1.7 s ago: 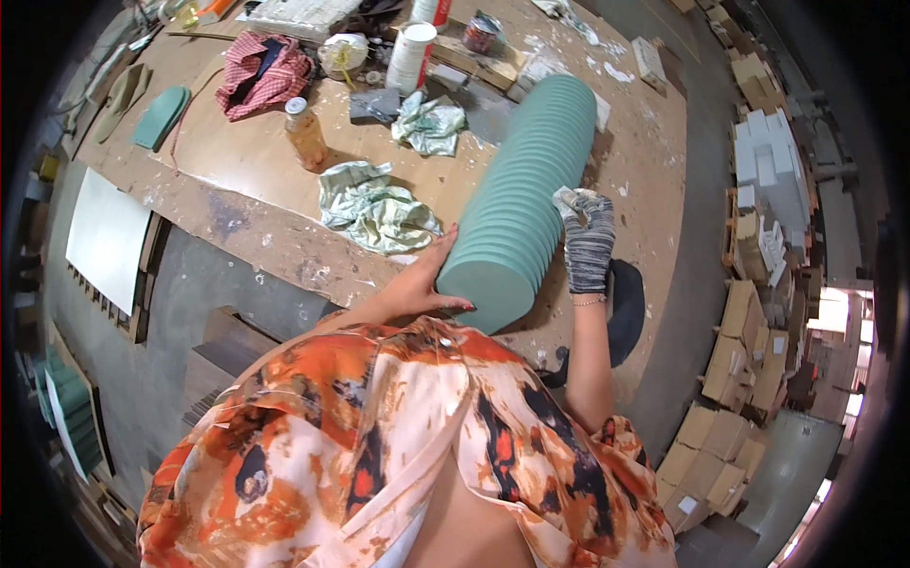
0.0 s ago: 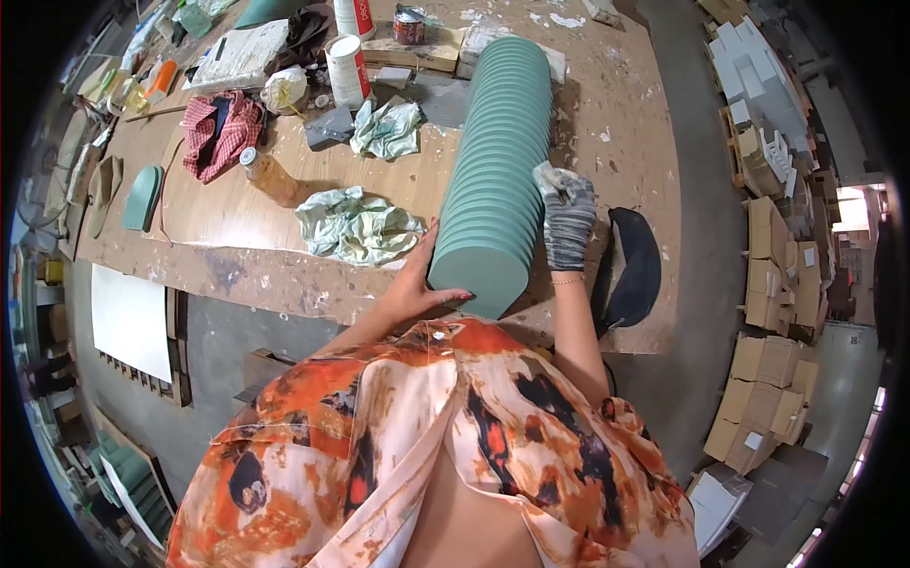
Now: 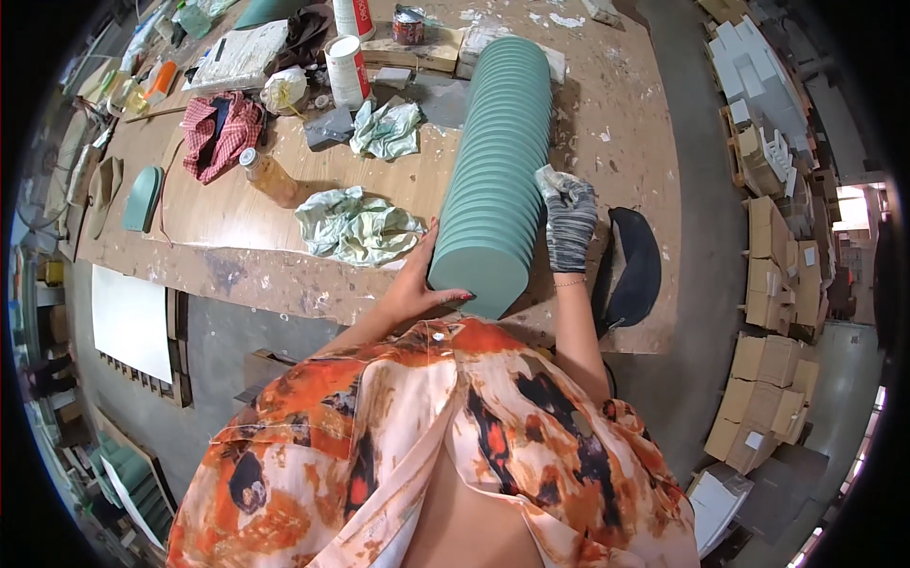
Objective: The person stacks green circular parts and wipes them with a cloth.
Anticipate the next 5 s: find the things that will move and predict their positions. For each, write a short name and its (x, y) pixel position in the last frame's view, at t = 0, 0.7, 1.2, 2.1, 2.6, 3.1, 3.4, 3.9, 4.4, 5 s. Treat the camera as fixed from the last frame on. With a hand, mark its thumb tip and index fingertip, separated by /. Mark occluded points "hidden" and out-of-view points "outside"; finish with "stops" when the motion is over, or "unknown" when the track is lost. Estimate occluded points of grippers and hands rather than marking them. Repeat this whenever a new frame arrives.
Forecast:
small stained white wiping cloth: (553, 180) (561, 169) (483, 137) (560, 188) (556, 163) (517, 137) (471, 128) (503, 131) (563, 191) (495, 119)
right hand: (541, 181)/(550, 177) (553, 177)/(558, 169) (477, 157)/(471, 148) (551, 190)/(554, 183) (550, 169)/(555, 161) (514, 142)/(511, 133) (465, 146)/(463, 142) (497, 142)/(490, 136) (554, 187)/(557, 180) (490, 133)/(485, 124)

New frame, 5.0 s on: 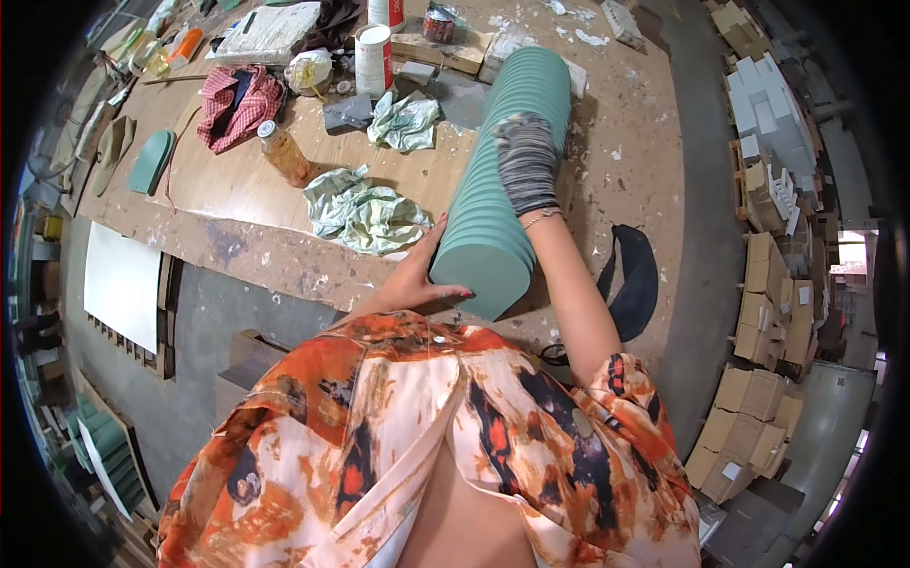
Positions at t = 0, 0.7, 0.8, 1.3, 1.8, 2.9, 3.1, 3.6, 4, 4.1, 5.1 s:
small stained white wiping cloth: (510, 124) (509, 126) (528, 133) (570, 182) (568, 166) (483, 115) (557, 146) (561, 150) (569, 195) (577, 172) (486, 121)
right hand: (503, 136)/(500, 128) (505, 137)/(500, 128) (526, 143)/(524, 134) (564, 184)/(569, 180) (557, 166)/(566, 160) (503, 125)/(500, 117) (553, 149)/(555, 143) (550, 150)/(556, 148) (562, 190)/(566, 182) (568, 173)/(573, 165) (485, 140)/(484, 134)

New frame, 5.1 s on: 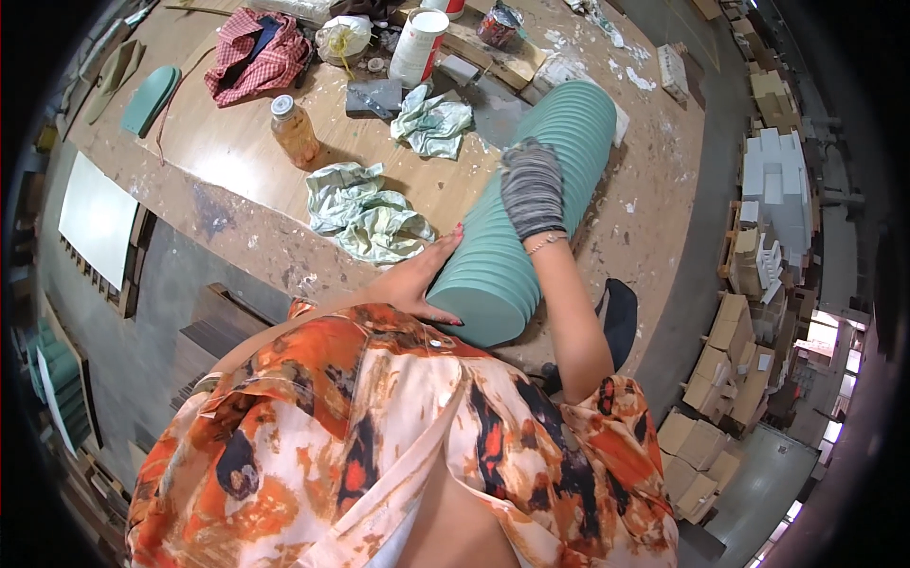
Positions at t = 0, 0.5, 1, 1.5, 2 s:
small stained white wiping cloth: (518, 148) (554, 159) (582, 179) (582, 239) (593, 215)
right hand: (511, 167)/(512, 160) (546, 163)/(549, 158) (573, 177)/(584, 178) (579, 228)/(583, 220) (587, 205)/(591, 203)

